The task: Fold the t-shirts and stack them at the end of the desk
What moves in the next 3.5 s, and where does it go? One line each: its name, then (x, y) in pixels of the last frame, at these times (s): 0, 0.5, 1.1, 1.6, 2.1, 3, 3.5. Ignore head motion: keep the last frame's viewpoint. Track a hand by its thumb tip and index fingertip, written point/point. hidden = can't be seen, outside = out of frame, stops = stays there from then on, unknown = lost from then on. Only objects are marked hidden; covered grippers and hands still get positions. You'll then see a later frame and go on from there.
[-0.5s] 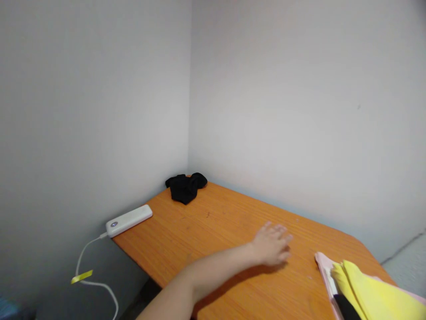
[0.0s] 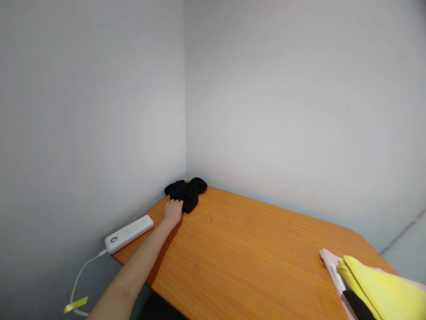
black t-shirt with white logo: (186, 193) (211, 240) (238, 271) outside (278, 315) (257, 255) (257, 255)
left hand: (182, 207)/(184, 206) (235, 224)/(238, 230) (215, 248)/(221, 250) (204, 206)/(197, 211) (182, 175)/(180, 174) (221, 221)/(220, 211) (219, 235)/(222, 221)

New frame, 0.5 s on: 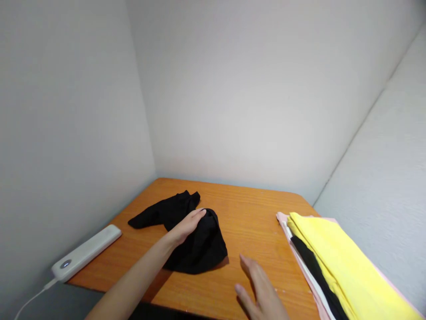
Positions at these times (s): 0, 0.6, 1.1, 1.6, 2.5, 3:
black t-shirt with white logo: (186, 231) (213, 251) (250, 311) (237, 274) (221, 232) (221, 232)
left hand: (208, 210)/(212, 215) (190, 237)/(196, 237) (167, 200)/(161, 206) (140, 172)/(139, 171) (197, 211)/(196, 202) (196, 224)/(198, 210)
right hand: (241, 284)/(242, 259) (284, 259)/(278, 252) (365, 211)/(356, 213) (358, 190)/(351, 194) (236, 224)/(244, 214) (230, 240)/(243, 224)

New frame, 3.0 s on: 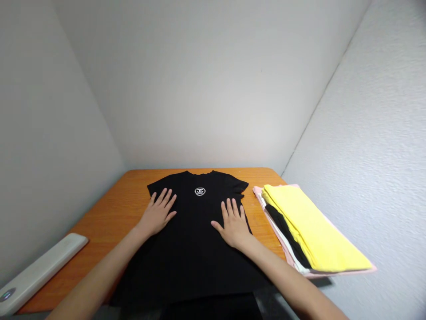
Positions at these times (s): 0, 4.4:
right hand: (212, 221)/(223, 203) (189, 192)/(195, 180)

